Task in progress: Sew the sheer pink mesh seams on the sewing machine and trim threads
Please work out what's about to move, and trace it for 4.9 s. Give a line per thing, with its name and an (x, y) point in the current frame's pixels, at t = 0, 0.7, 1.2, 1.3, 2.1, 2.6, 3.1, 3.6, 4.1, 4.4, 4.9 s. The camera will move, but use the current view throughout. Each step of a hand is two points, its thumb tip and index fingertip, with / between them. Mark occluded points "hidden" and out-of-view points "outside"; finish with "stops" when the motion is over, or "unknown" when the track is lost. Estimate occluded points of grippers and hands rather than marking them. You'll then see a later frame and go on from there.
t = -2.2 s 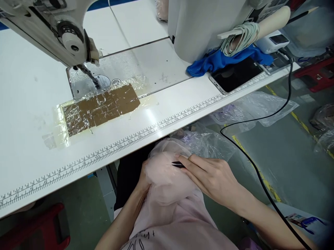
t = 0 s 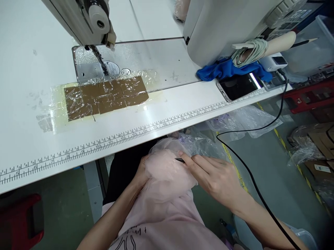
left hand: (163, 165)/(157, 166) (164, 165)/(155, 165) (163, 164)/(159, 164) (163, 164)/(158, 164) (164, 163)/(161, 165) (164, 164)/(159, 166) (165, 164)/(163, 163) (165, 165)/(162, 164) (165, 165)/(161, 165) (164, 162)/(164, 159) (166, 164)/(166, 159)
right hand: (194, 162)/(182, 155) (194, 164)/(182, 156) (192, 163)/(181, 155) (192, 163)/(182, 155) (190, 166)/(179, 158) (190, 166)/(182, 157) (188, 165)/(178, 157) (188, 163)/(177, 156) (188, 164)/(177, 157) (185, 164)/(175, 158) (184, 169)/(173, 159)

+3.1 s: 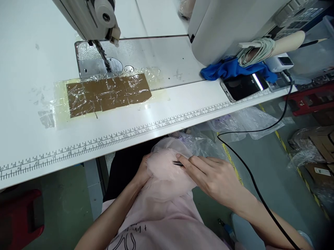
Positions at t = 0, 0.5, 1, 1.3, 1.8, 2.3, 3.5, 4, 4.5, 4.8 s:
black thread snips: (181, 163) (180, 162) (180, 163) (179, 164) (180, 165) (181, 168) (181, 168) (186, 166) (184, 170) (186, 169)
right hand: (190, 165)/(180, 157) (189, 163)/(179, 156) (189, 164)/(179, 157) (187, 164)/(177, 157) (185, 169)/(175, 158) (187, 170)/(176, 160) (187, 170)/(176, 160) (192, 170)/(180, 158) stops

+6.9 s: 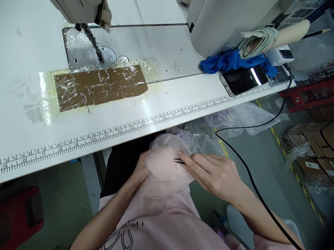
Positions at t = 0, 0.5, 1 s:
black thread snips: (182, 161) (181, 157) (185, 142)
right hand: (191, 162)/(181, 154) (186, 159)/(180, 149) (188, 146)/(184, 136)

